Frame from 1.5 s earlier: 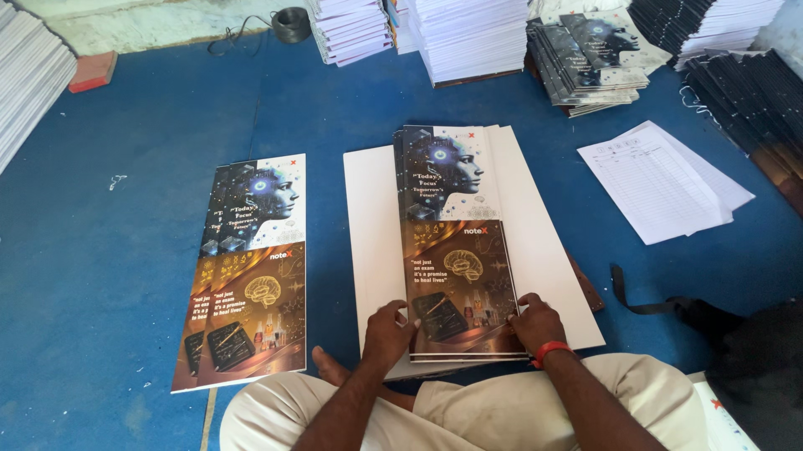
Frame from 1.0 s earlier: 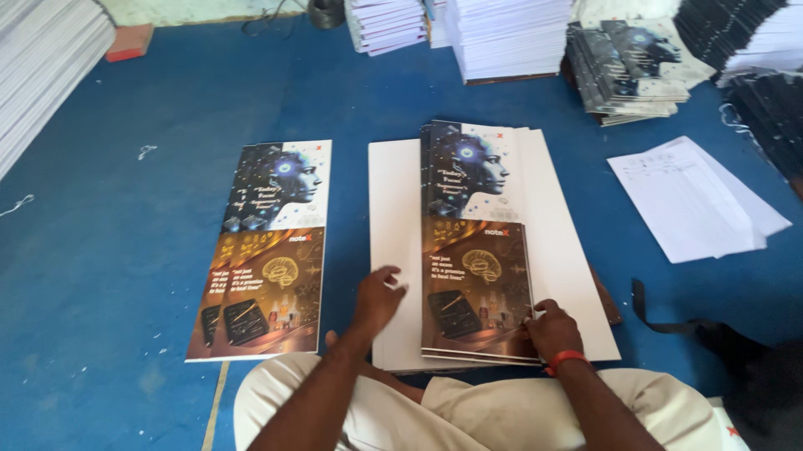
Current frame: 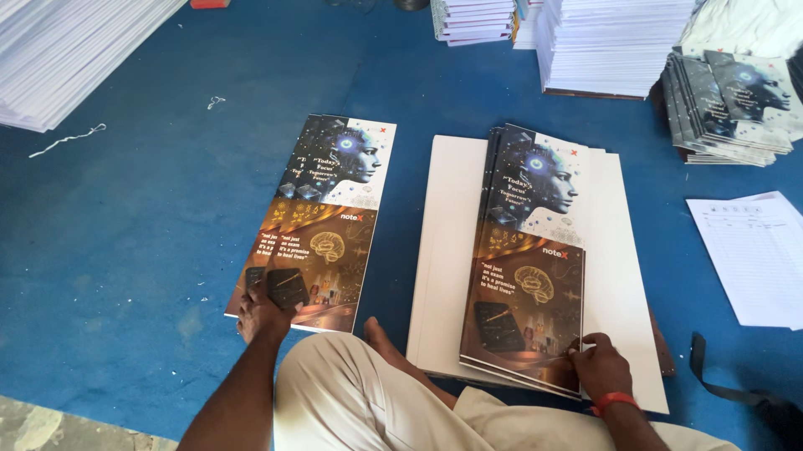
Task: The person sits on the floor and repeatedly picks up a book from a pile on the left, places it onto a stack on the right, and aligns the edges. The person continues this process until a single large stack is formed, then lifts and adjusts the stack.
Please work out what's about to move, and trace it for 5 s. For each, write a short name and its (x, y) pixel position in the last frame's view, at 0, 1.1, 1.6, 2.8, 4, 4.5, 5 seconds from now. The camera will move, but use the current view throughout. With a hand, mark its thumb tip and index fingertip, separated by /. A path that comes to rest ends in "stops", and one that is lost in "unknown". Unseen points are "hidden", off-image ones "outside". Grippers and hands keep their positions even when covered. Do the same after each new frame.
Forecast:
long glossy noteX notebook: (330, 220) (385, 142) (494, 178) (523, 255) (534, 250) stops
long glossy noteX notebook: (267, 232) (267, 232) (267, 232) (267, 232) (267, 232) (297, 224) (300, 219)
left hand: (300, 305)/(251, 279) (330, 235)/(318, 205) (429, 263)/(415, 234) (470, 340)/(461, 339) (317, 271)/(310, 251) (290, 291)/(269, 277) (278, 299)/(237, 277)
right hand: (573, 351)/(586, 342) (569, 357)/(580, 345) (566, 355)/(576, 344) (541, 376)/(577, 326) (549, 369)/(578, 326) stops

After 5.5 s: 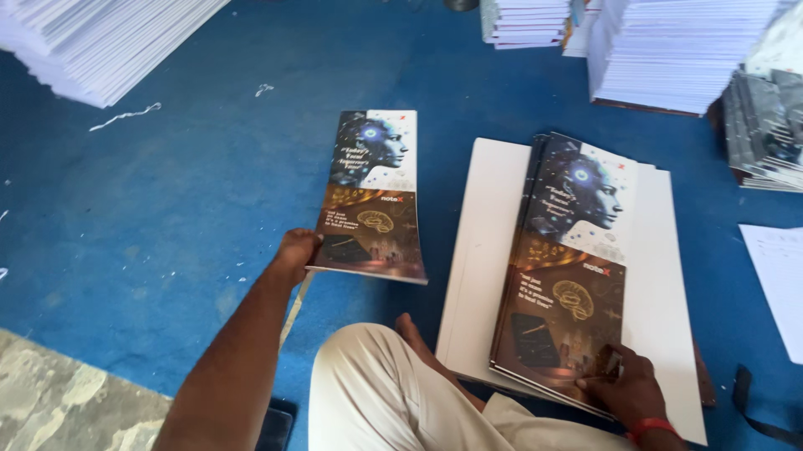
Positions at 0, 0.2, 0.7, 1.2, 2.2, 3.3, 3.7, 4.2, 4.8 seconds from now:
long glossy noteX notebook: (371, 194) (381, 186) (437, 183) (544, 253) (580, 269) stops
left hand: (321, 236)/(322, 234) (327, 227)/(326, 214) (392, 231)/(396, 222) (474, 306)/(472, 284) (508, 328)/(496, 299) (499, 326)/(496, 330) (514, 333)/(502, 319) (494, 326)/(493, 331) (509, 339)/(498, 339)
right hand: (581, 383)/(614, 345) (581, 387)/(615, 347) (580, 391)/(613, 351) (599, 377)/(615, 350) (590, 365)/(626, 347) (600, 370)/(622, 357) (596, 370)/(619, 350) (611, 360)/(626, 353) (605, 361)/(623, 350)

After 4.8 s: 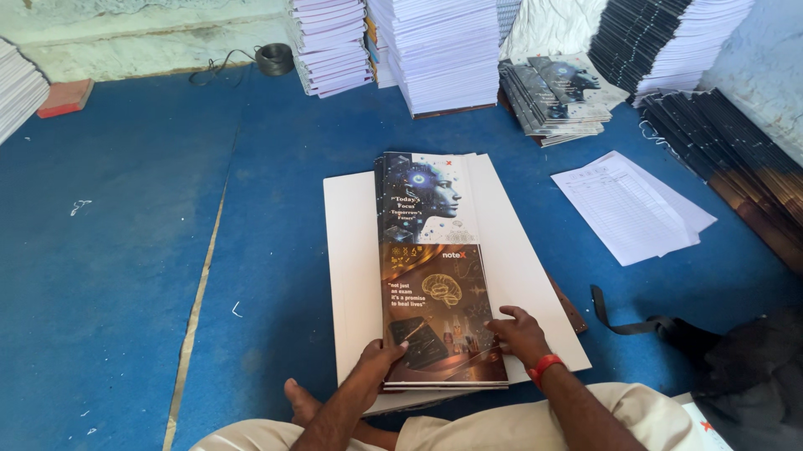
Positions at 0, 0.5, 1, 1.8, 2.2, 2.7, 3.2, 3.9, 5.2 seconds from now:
stack of long glossy notebooks: (435, 263) (437, 264) (433, 266) (464, 256) (455, 269) (456, 270) (471, 292) (468, 305) (469, 302)
left hand: (404, 343)/(399, 348) (405, 340)/(392, 351) (405, 330)/(399, 334) (376, 353)/(380, 344) (349, 350)/(358, 337) (317, 337)/(325, 329) (297, 322)/(310, 306) (326, 319)/(312, 280) (324, 317)/(313, 278)
right hand: (488, 326)/(502, 310) (487, 339)/(491, 309) (480, 339)/(492, 311) (492, 327)/(486, 283) (477, 274)/(467, 252) (491, 272)/(474, 251) (518, 281)/(511, 274) (505, 306)/(497, 276) (519, 302)/(508, 276)

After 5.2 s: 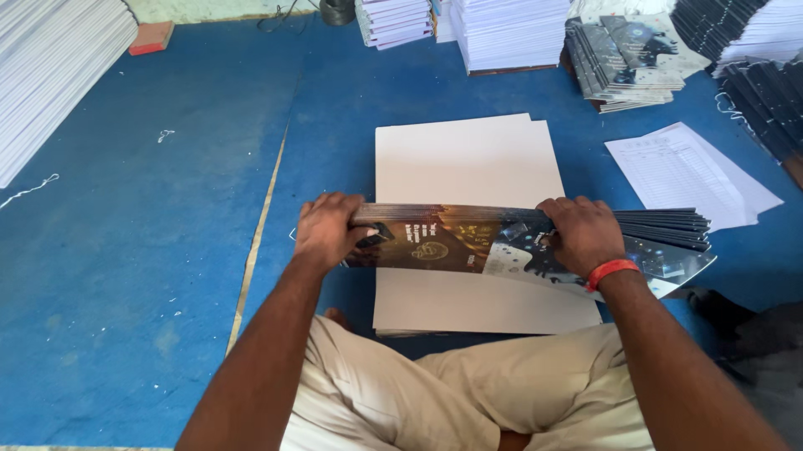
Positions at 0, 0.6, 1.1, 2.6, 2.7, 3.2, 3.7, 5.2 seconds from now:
left hand: (367, 235)/(359, 200) (356, 228)/(322, 187) (361, 226)/(331, 187) (364, 229)/(328, 187) (364, 229)/(327, 187) (361, 224)/(327, 189) (355, 226)/(328, 193) (431, 236)/(416, 199)
right hand: (551, 239)/(543, 213) (559, 246)/(557, 213) (614, 258)/(624, 218) (685, 259)/(697, 232) (681, 259)/(695, 231) (660, 259)/(699, 217) (656, 263)/(690, 216) (581, 248)/(595, 213)

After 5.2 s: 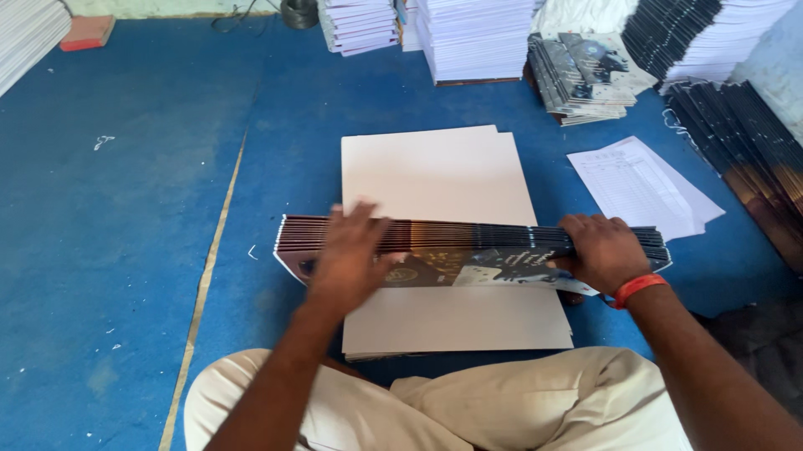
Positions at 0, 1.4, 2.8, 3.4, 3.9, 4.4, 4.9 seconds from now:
stack of long glossy notebooks: (472, 251) (474, 258) (452, 256) stops
left hand: (402, 256)/(387, 217) (471, 239)/(465, 235) (463, 237)/(460, 232) stops
right hand: (552, 264)/(565, 229) (484, 246)/(477, 232) (586, 248)/(581, 232) (616, 254)/(608, 236) (643, 261)/(635, 229) (642, 254)/(635, 238) (650, 257)/(666, 248)

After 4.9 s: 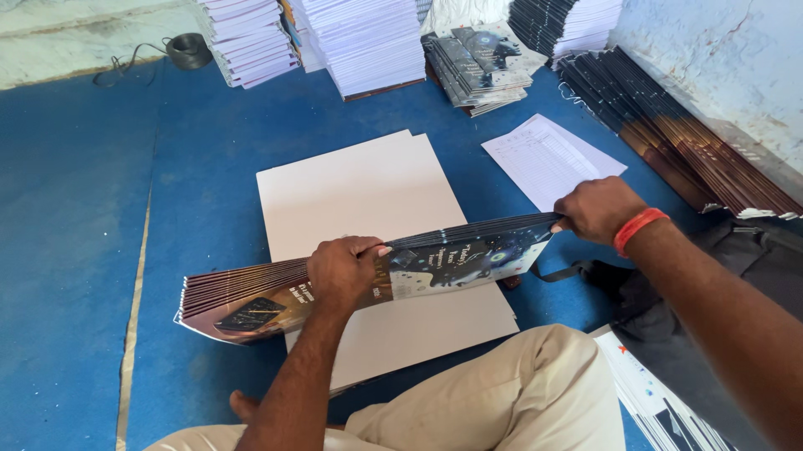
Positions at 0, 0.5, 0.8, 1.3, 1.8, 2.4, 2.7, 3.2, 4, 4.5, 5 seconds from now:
stack of long glossy notebooks: (381, 272) (374, 272) (379, 269) (385, 266) (394, 264) (391, 265) (395, 265) (398, 265) (403, 268) (400, 268) (391, 269)
left hand: (384, 249)/(380, 247) (382, 247)/(380, 245) (397, 259)/(379, 232) (393, 263)/(381, 233) (307, 272)/(307, 266) (236, 291)/(241, 271) (216, 297)/(225, 281) (208, 304)/(215, 286) (317, 278)/(323, 257) (368, 281)/(354, 257) (390, 273)/(380, 267)
right hand: (555, 230)/(567, 218) (528, 247)/(528, 194) (486, 256)/(488, 191) (400, 269)/(408, 232) (399, 261)/(416, 239) (398, 262)/(420, 242) (401, 261)/(420, 242) (402, 263)/(423, 241) (405, 263)/(419, 242) (404, 264)/(417, 246) (417, 267)/(425, 241)

